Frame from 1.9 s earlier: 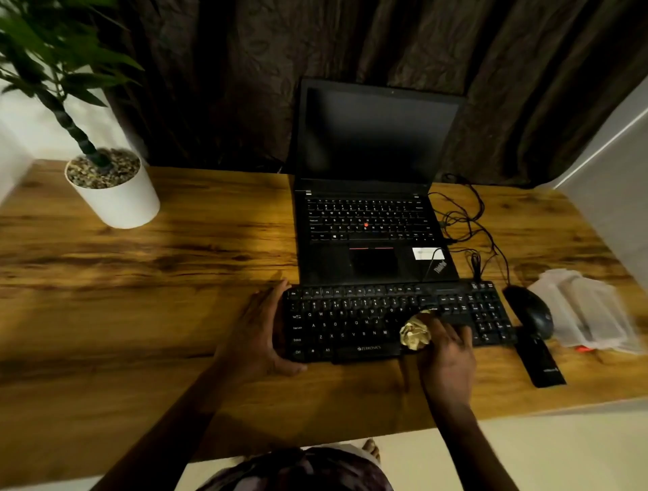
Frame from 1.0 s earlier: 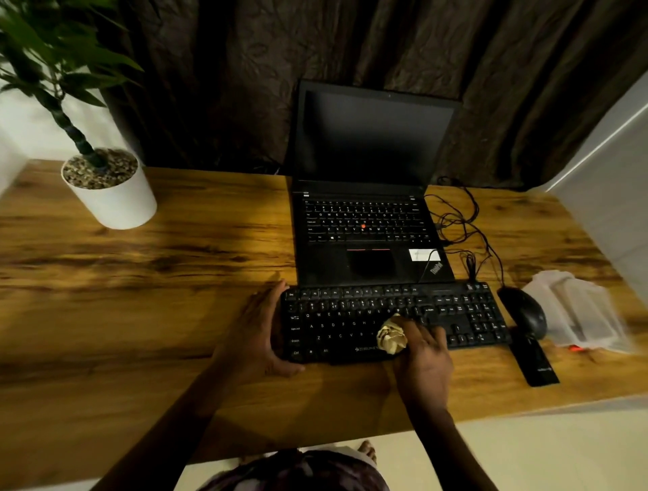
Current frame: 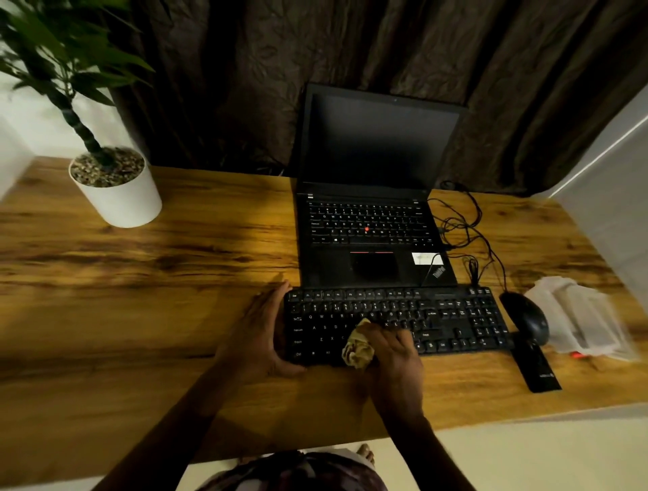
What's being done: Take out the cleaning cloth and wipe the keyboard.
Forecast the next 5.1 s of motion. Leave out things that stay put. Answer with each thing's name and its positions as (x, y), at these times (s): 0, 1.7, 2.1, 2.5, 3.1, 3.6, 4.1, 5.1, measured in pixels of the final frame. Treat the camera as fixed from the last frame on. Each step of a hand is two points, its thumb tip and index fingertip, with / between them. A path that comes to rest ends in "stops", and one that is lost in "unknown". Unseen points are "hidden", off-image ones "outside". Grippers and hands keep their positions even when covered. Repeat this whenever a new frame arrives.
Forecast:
yellow cleaning cloth: (358, 347) hidden hidden hidden (325, 371) (351, 361) (380, 352) (433, 346)

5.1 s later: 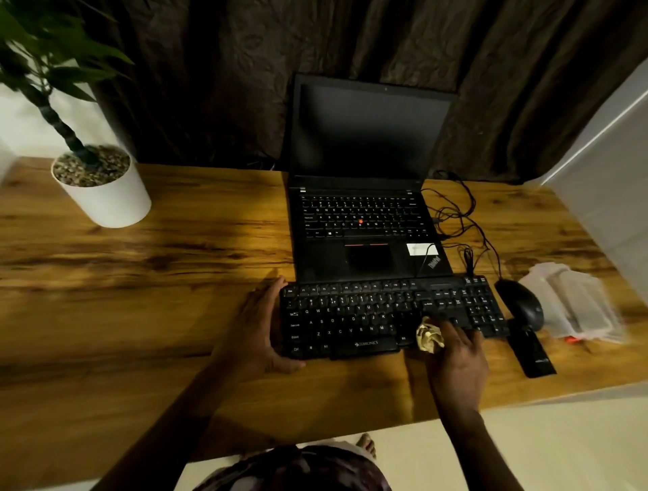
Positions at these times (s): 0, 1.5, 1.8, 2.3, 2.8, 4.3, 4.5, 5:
yellow cleaning cloth: (429, 336) (415, 347) (399, 349) (357, 358) (327, 361) (346, 374) (358, 376) (424, 363)
left hand: (308, 366)/(279, 274) (307, 365)/(280, 275) (306, 366)/(280, 276) (305, 367)/(280, 276) (310, 367)/(280, 277) (313, 366)/(309, 306) (335, 367)/(333, 329) (343, 362)/(335, 329)
right hand: (423, 355)/(432, 325) (411, 369)/(425, 338) (398, 363)/(410, 343) (362, 373)/(370, 348) (334, 378)/(338, 350) (356, 369)/(349, 348) (370, 367)/(356, 349) (429, 362)/(425, 341)

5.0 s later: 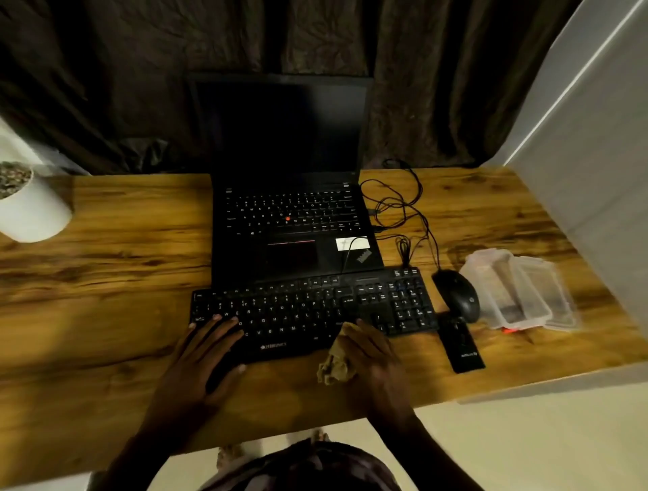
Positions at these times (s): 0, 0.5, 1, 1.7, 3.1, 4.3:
yellow cleaning cloth: (335, 363) (351, 364) (376, 351) (377, 311) (376, 303) (391, 306)
right hand: (339, 363)/(341, 340) (356, 361)/(359, 340) (381, 354)/(380, 328) (388, 329)/(390, 309) (408, 307)/(389, 293) (411, 312)/(402, 298)

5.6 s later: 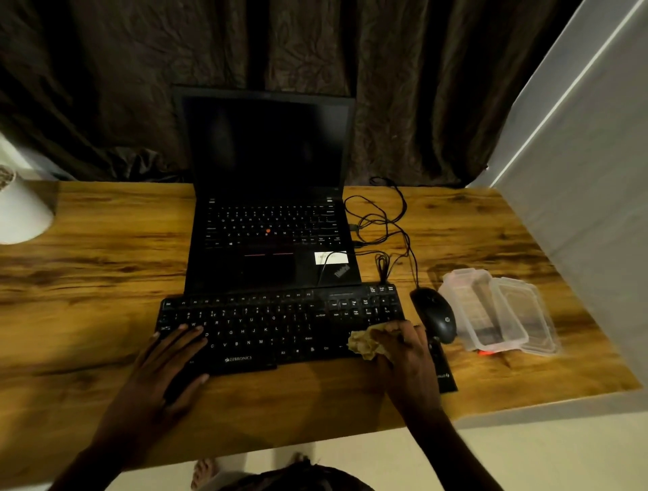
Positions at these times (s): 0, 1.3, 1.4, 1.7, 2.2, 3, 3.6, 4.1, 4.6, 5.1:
yellow cleaning cloth: (369, 342) (381, 352) (368, 354) (374, 335) (365, 319) (365, 297) (350, 302) (302, 306) (187, 335) (266, 322)
left hand: (206, 376)/(204, 336) (205, 376)/(204, 336) (205, 376)/(204, 336) (204, 377)/(203, 336) (205, 375)/(204, 336) (205, 375)/(205, 336) (200, 374)/(180, 320) (196, 370)/(161, 312) (202, 374)/(159, 314) (187, 379)/(164, 289)
right hand: (378, 356)/(375, 337) (394, 361)/(388, 344) (380, 360)/(376, 349) (387, 351)/(388, 330) (383, 326)/(377, 311) (386, 302)/(378, 287) (377, 318)/(362, 292) (319, 330)/(314, 300) (198, 361)/(187, 327) (290, 357)/(273, 313)

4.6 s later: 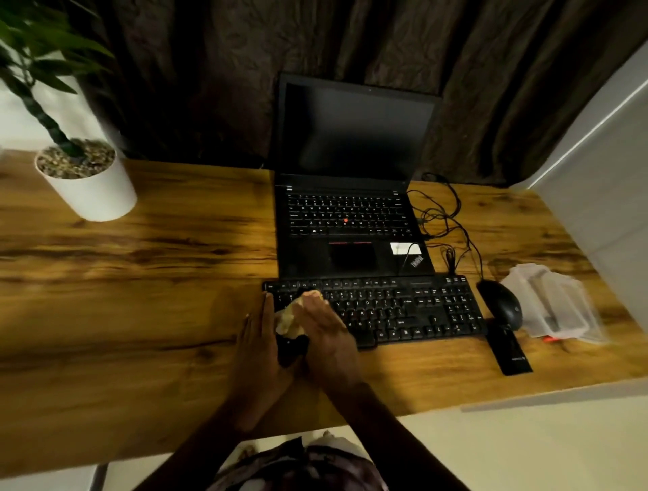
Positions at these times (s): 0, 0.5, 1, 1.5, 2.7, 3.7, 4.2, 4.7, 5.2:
yellow cleaning cloth: (294, 316) (358, 306) (295, 303) (302, 294) (342, 340) (439, 321) (447, 329) (456, 338) (515, 326)
left hand: (311, 353)/(268, 295) (310, 355)/(273, 272) (310, 357)/(272, 270) (310, 354)/(270, 267) (307, 359)/(271, 269) (306, 359)/(281, 284) unknown
right hand: (306, 340)/(294, 309) (383, 339)/(367, 298) (316, 319)/(301, 297) (330, 310)/(314, 285) (353, 362)/(346, 329) (448, 343)/(438, 310) unknown

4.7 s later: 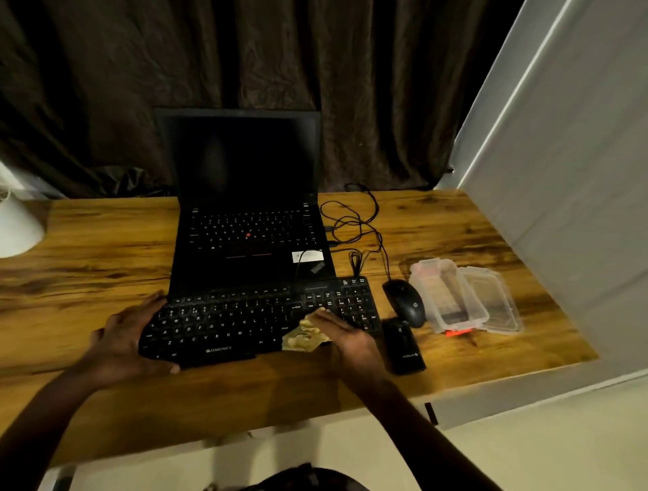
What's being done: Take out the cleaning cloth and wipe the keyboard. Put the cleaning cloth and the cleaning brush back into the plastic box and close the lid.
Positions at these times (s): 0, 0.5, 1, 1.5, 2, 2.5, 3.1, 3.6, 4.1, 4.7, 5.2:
yellow cleaning cloth: (305, 335) (341, 317) (375, 321) (425, 297) (437, 298) (434, 299) (437, 296) (451, 297) stops
flat black cleaning brush: (403, 346) (403, 346) (403, 346) (403, 346) (403, 346) (403, 346) (403, 346) (400, 339) (444, 292) (445, 294) (447, 298)
left hand: (175, 372)/(165, 296) (339, 323)/(330, 304) (372, 305)/(373, 299) (411, 270)/(407, 271) (418, 285)/(412, 276) (420, 289)/(416, 272) (414, 298)/(422, 284) (391, 316)/(394, 308) (407, 306)/(410, 283) (422, 315)/(438, 270) (424, 312)/(439, 280)
right hand: (337, 335)/(311, 312) (350, 306)/(338, 302) (377, 312)/(381, 275) (433, 280)/(432, 275) (446, 282)/(443, 274) (438, 285)/(441, 278) (459, 287)/(450, 285) (394, 351)/(408, 326) (429, 303)/(450, 282) (433, 303)/(446, 283) (484, 310)/(518, 306)

